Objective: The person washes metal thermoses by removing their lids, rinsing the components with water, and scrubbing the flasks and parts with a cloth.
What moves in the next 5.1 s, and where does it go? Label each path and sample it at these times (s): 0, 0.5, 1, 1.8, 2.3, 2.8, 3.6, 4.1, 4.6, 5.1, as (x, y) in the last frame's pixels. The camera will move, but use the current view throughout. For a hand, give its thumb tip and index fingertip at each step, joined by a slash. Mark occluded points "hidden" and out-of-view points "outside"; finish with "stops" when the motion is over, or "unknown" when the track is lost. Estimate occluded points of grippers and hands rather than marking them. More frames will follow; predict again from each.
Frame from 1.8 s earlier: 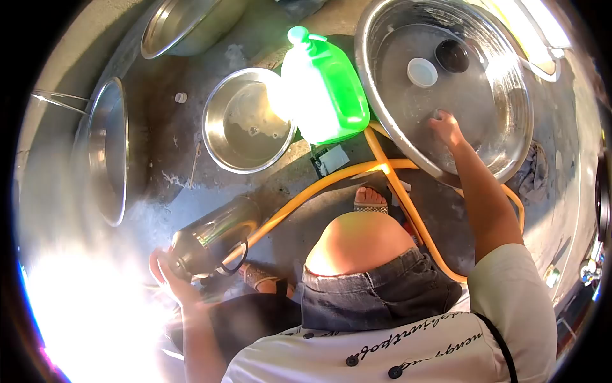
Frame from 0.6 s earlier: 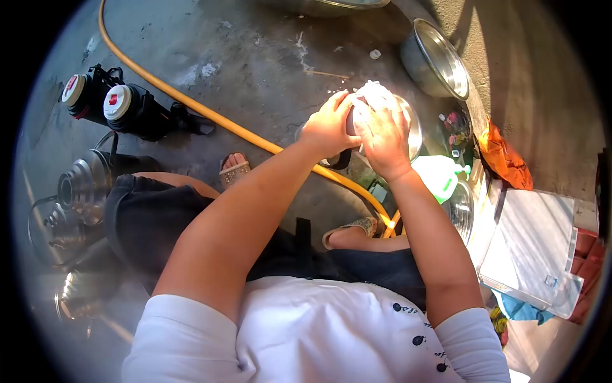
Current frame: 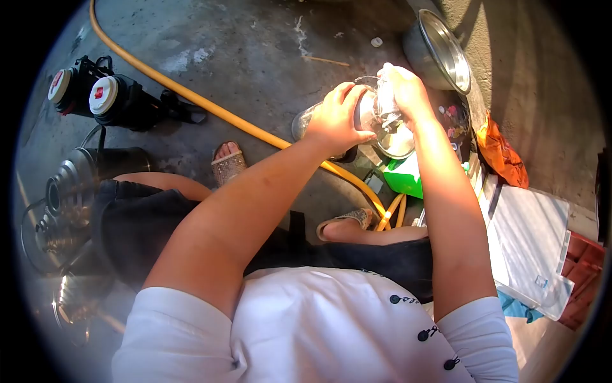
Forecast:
stainless steel thermos with black handle: (350, 117) (348, 120) (343, 120) (355, 129) (348, 122) (347, 133) (388, 130) (375, 121) (370, 120) (369, 120)
small gray scrubbing cloth: (385, 94) (380, 99) (377, 96) (390, 76) (384, 86) (392, 111) (399, 87) (402, 76) (404, 99) (435, 145)
left hand: (371, 136)/(363, 89) (368, 140)/(361, 91) (365, 140)/(358, 91) (363, 138)/(357, 92) (363, 139)/(356, 91) (358, 131)/(361, 95) (378, 142)/(379, 104) (373, 146)/(362, 96) (371, 145)/(367, 96) (370, 145)/(367, 98)
right hand: (384, 67)/(378, 72) (373, 86)/(379, 74) (372, 99)/(380, 77) (392, 76)/(387, 77) (386, 94)/(386, 88) (383, 119)/(412, 100) (370, 99)/(375, 93) (403, 71)/(390, 71) (411, 100)/(395, 98) (440, 141)/(438, 136)

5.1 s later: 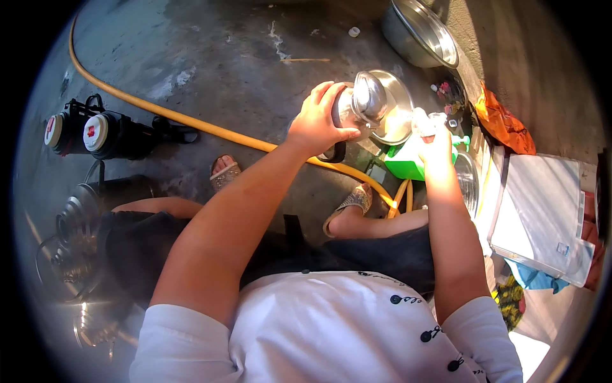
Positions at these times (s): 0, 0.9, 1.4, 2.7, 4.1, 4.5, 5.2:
small gray scrubbing cloth: (427, 123) (374, 115) (414, 103) (353, 75) (356, 72) (362, 73) (367, 72)
right hand: (432, 118)/(429, 113) (364, 123)/(366, 120) (417, 99)/(414, 99) (348, 70)/(352, 68) (348, 67)/(358, 67) (362, 83)/(360, 65) (360, 72)/(366, 59)

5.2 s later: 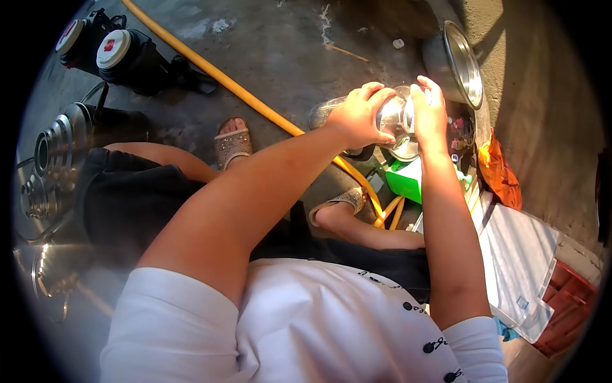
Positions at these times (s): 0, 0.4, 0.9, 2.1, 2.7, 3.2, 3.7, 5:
small gray scrubbing cloth: (418, 90) (420, 90) (424, 98) hidden hidden (426, 102) (428, 132) (429, 139)
right hand: (412, 88)/(420, 78) (417, 82)/(409, 76) (438, 91)/(422, 89) (416, 87)/(416, 83) (420, 80)/(408, 86) (438, 92)/(418, 91) (432, 120)/(430, 107) (424, 133)/(434, 118)

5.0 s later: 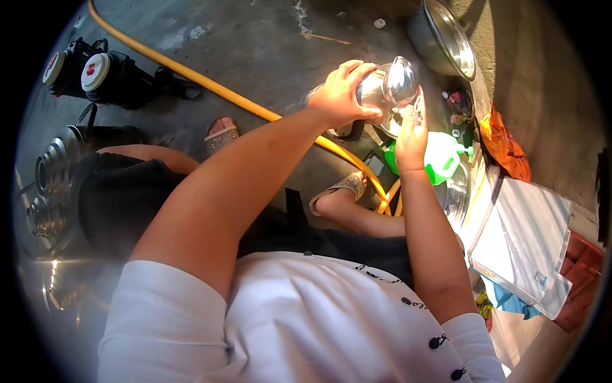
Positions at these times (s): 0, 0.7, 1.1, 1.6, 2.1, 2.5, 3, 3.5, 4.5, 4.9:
stainless steel thermos with black handle: (369, 94) (369, 95) (367, 94) (366, 94) (369, 95) (373, 97) (378, 99) (375, 89) (425, 134) (425, 134)
small gray scrubbing cloth: (415, 108) (425, 111) (395, 77) (413, 77) (393, 144) (382, 114) (379, 85) (350, 71) (270, 41) (298, 58)
left hand: (379, 117)/(373, 67) (380, 117)/(374, 68) (379, 116)/(373, 68) (378, 118)/(373, 69) (369, 105)/(366, 67) (381, 113)/(377, 105) (378, 78)/(377, 67) (393, 73)/(387, 70) (300, 24)/(294, 35) (326, 40)/(318, 50)
right hand: (408, 102)/(418, 87) (428, 101)/(418, 90) (383, 79)/(390, 51) (417, 58)/(404, 53) (421, 134)/(409, 124) (404, 116)/(367, 101) (402, 59)/(400, 56) (403, 60)/(405, 55) (487, 119)/(477, 127) (481, 123)/(472, 117)

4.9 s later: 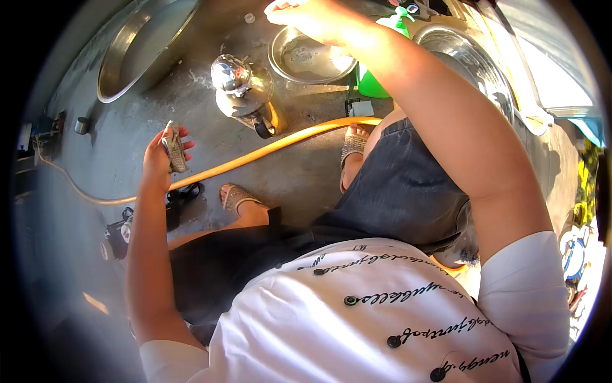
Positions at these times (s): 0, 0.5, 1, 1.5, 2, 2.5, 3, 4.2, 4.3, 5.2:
stainless steel thermos with black handle: (245, 93) (235, 99) (208, 105) (207, 110) (207, 107) (203, 109) (202, 106) (207, 107) (207, 108) (205, 104)
small gray scrubbing cloth: (174, 148) (232, 93) (228, 97) (223, 101) (222, 102) (221, 103) hidden (222, 76) (220, 94) (225, 65)
left hand: (170, 127)/(181, 128) (218, 90)/(218, 82) (243, 60)/(253, 60) (236, 102)/(214, 94) (226, 61)/(235, 63) (232, 106)/(211, 95) (239, 58)/(245, 63) (213, 76)/(224, 70) (213, 93)/(216, 84) (225, 64)/(229, 67)
right hand: (275, 12)/(274, 18) (205, 73)/(215, 62) (206, 70)/(211, 65) (205, 71)/(210, 67) (207, 65)/(212, 60) stops

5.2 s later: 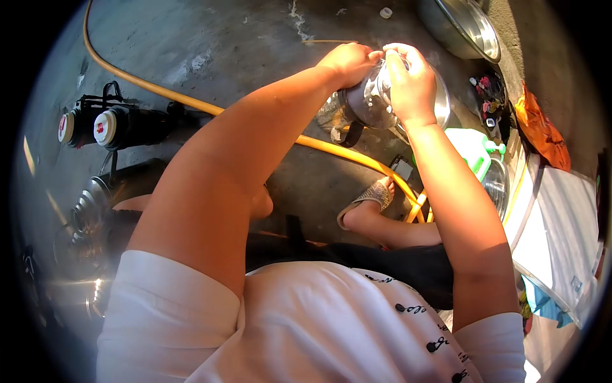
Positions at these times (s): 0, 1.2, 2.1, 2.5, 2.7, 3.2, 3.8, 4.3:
stainless steel thermos with black handle: (364, 98) (366, 102) (363, 101) (371, 97) (364, 103) (358, 111) (369, 113) (373, 105)
small gray scrubbing cloth: (376, 56) (374, 70) (376, 92) (382, 70) (373, 87) hidden hidden (376, 75)
left hand: (382, 58)/(372, 59) (380, 59)/(376, 58) (368, 96)/(377, 68) (376, 59)/(379, 61) (371, 86)/(373, 67) (352, 138)/(355, 106) (359, 116)/(369, 88) (373, 66)/(374, 59)
right hand: (388, 53)/(388, 50) (389, 55)/(387, 51) (391, 49)/(390, 47) (393, 49)/(392, 48) (391, 48)/(390, 46) (394, 64)/(396, 68) (392, 71)/(392, 74) (393, 64)/(396, 64)

